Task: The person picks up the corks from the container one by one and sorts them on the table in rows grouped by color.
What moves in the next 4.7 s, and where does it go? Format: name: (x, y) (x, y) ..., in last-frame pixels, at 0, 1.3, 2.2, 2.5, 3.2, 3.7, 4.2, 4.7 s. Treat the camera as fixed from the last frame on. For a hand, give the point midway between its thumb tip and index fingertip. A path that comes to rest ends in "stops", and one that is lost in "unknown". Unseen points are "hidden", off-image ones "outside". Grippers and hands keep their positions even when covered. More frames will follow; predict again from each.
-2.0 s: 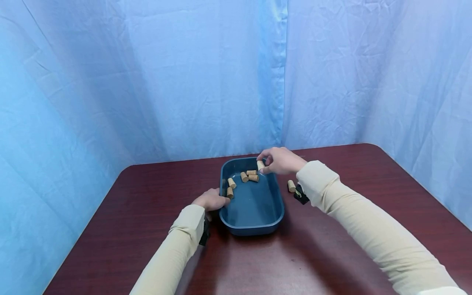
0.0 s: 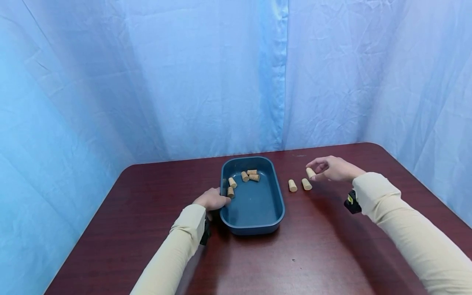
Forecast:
light beige cork: (310, 173) (319, 182) stops
right hand: (312, 174) (321, 182) (321, 181) (320, 178) (303, 170) (290, 167) (276, 167) (263, 168)

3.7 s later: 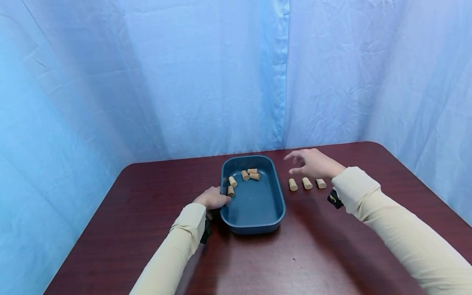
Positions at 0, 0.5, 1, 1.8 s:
right hand: (290, 166) (276, 166) (264, 167) (246, 172)

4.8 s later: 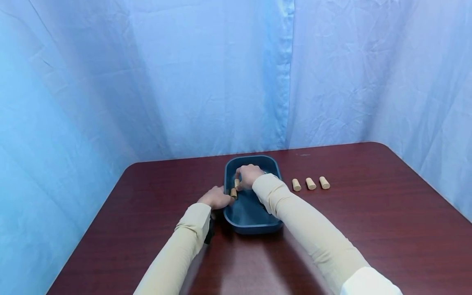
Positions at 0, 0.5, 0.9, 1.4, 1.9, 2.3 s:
light beige cork: (237, 184) (239, 183) (242, 176) (252, 169) (262, 167) (276, 166)
right hand: (240, 183) (241, 183) (245, 179) (254, 170) (265, 167) (278, 166)

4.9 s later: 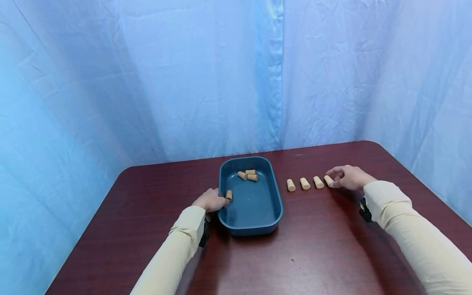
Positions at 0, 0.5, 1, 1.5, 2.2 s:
right hand: (332, 179) (331, 180) (333, 180) (332, 177) (319, 166)

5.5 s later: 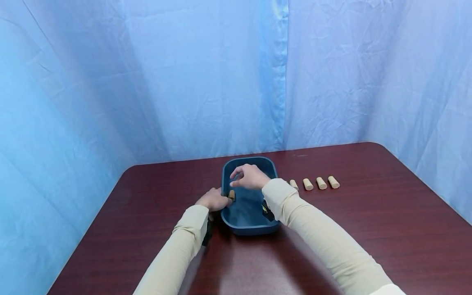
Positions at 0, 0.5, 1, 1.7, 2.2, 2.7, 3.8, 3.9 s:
brown cork: (232, 195) (232, 195) (232, 195) (232, 195) (235, 188) (240, 178) (270, 169) (273, 170)
right hand: (235, 182) (234, 190) (234, 193) (234, 193) (237, 189) (242, 180) (271, 169) (274, 170)

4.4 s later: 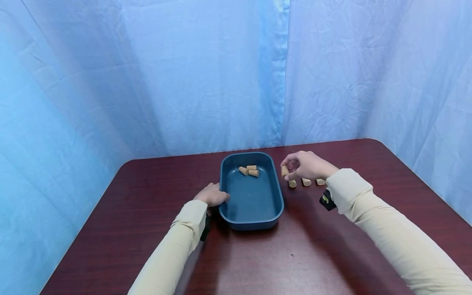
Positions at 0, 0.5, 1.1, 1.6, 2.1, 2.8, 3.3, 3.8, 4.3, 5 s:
brown cork: (285, 171) (296, 180) (300, 191) (296, 196) stops
right hand: (286, 173) (298, 183) (302, 192) (298, 196) (296, 197) (297, 187) (290, 173) (278, 165) (262, 160) (253, 160)

